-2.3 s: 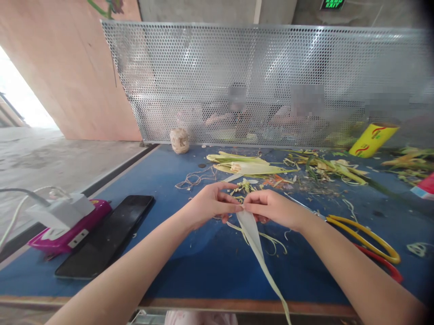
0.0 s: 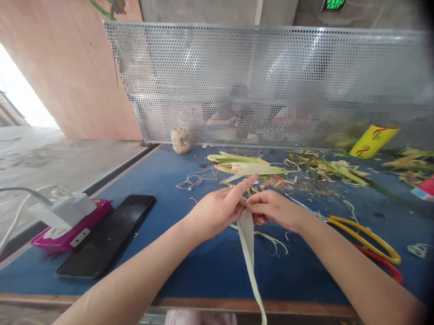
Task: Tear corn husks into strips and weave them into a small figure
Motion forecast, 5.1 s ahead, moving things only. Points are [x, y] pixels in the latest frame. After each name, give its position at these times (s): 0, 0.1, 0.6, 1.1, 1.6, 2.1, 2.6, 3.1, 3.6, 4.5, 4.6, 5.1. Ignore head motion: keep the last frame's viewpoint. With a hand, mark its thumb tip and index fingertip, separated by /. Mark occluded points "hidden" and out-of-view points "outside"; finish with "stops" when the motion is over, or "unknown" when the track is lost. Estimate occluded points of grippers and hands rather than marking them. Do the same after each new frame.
left hand: [241, 208]/[255, 179] [242, 208]/[256, 181] [242, 211]/[262, 185] [243, 210]/[261, 189] [248, 206]/[233, 165] [242, 213]/[238, 174] [239, 211]/[239, 175] [246, 210]/[236, 177] [248, 219]/[241, 192] [247, 216]/[237, 188] [247, 217]/[238, 188] [245, 219]/[238, 190]
right hand: [245, 209]/[248, 217] [244, 208]/[247, 215] [246, 210]/[248, 212] [247, 207]/[251, 209] [247, 210]/[247, 213] [246, 214]/[246, 221] [242, 208]/[248, 219] [244, 210]/[245, 216] [242, 214]/[244, 219] stops

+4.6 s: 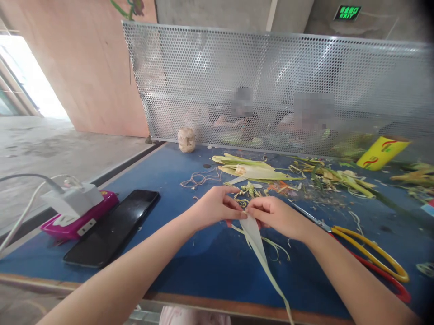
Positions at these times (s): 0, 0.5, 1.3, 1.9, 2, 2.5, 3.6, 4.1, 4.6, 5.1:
long pale corn husk: [256, 242] [257, 243] [249, 239] [252, 235] [252, 235] [248, 232] [253, 228] [250, 224] [254, 220] [251, 223]
left hand: [251, 219]/[241, 190] [249, 221]/[241, 192] [249, 215]/[241, 191] [250, 208]/[244, 191] [250, 208]/[244, 190] [248, 203]/[242, 190] [250, 202]/[244, 183] [247, 200]/[241, 183] [248, 202]/[241, 181] [248, 201]/[241, 179]
right hand: [244, 210]/[249, 222] [243, 213]/[249, 222] [244, 210]/[249, 221] [247, 207]/[250, 216] [247, 205]/[250, 215] [245, 206]/[247, 214] [247, 201]/[250, 210] stops

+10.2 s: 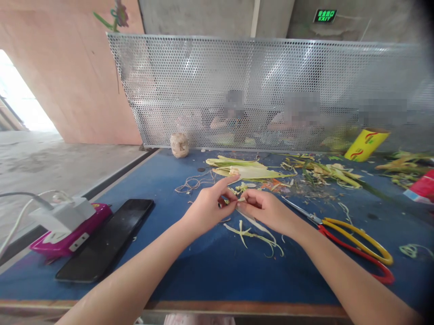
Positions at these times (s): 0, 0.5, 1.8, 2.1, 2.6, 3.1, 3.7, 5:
long pale corn husk: [250, 218] [239, 200] [241, 184] [232, 179] [227, 176] [235, 179] [237, 187] [231, 184]
scissors with red and yellow handles: [340, 235] [340, 235] [329, 232] [334, 228] [275, 233] [264, 236] [265, 237] [267, 239]
left hand: [236, 203]/[239, 179] [234, 198]/[234, 178] [232, 192]/[216, 167] [229, 188]/[209, 171] [225, 185]/[215, 176] [230, 189]/[220, 174] [234, 195]/[224, 177] [233, 193]/[225, 177]
right hand: [239, 204]/[244, 210] [240, 209]/[243, 209] [343, 241]/[329, 235] [339, 232]/[339, 224] [272, 236]/[290, 218] [264, 237]/[281, 220] [266, 238]/[280, 221] [264, 240]/[279, 225]

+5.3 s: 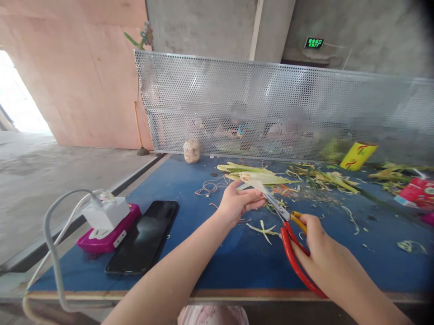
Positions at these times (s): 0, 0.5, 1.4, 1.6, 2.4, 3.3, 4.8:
long pale corn husk: [256, 186] [258, 191] [260, 194] [264, 192] [255, 257] [308, 193] [334, 205]
scissors with red and yellow handles: [292, 230] [293, 230] [294, 230] [295, 230] [314, 224] [330, 225] [330, 225]
left hand: [261, 194]/[247, 180] [263, 197]/[246, 180] [264, 197]/[247, 179] [267, 200]/[247, 179] [259, 193]/[244, 181] [261, 197]/[248, 183] [253, 206]/[250, 178]
right hand: [288, 235]/[296, 222] [289, 234]/[297, 221] [290, 235]/[297, 224] [291, 233]/[298, 226] [307, 222]/[307, 217] [320, 203]/[312, 203] [259, 203]/[258, 207]

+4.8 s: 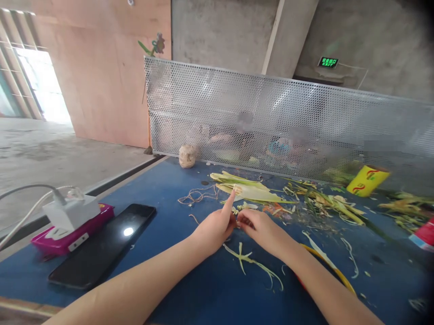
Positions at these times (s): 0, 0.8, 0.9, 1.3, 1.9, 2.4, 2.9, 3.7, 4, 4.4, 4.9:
small figure of corn husk strips: [245, 258] [245, 258] [245, 258] [250, 250] [249, 223] [245, 218] [241, 209] [243, 212] [243, 214] [242, 215] [242, 221]
left hand: [234, 226]/[236, 193] [246, 234]/[239, 194] [254, 259]/[248, 202] [245, 244]/[249, 198] [242, 225]/[242, 186] [241, 217]/[226, 181] [237, 216]/[236, 187] [241, 216]/[232, 181] [243, 217]/[227, 178] [241, 221]/[231, 180] [244, 227]/[242, 186]
right hand: [241, 223]/[240, 228] [251, 217]/[251, 222] [253, 213]/[254, 219] [251, 209]/[251, 215] [251, 213]/[247, 218] [253, 209]/[250, 212] [252, 208]/[249, 212] [251, 210]/[249, 216] [249, 212]/[248, 218] [250, 214]/[249, 220] [247, 219]/[244, 223]

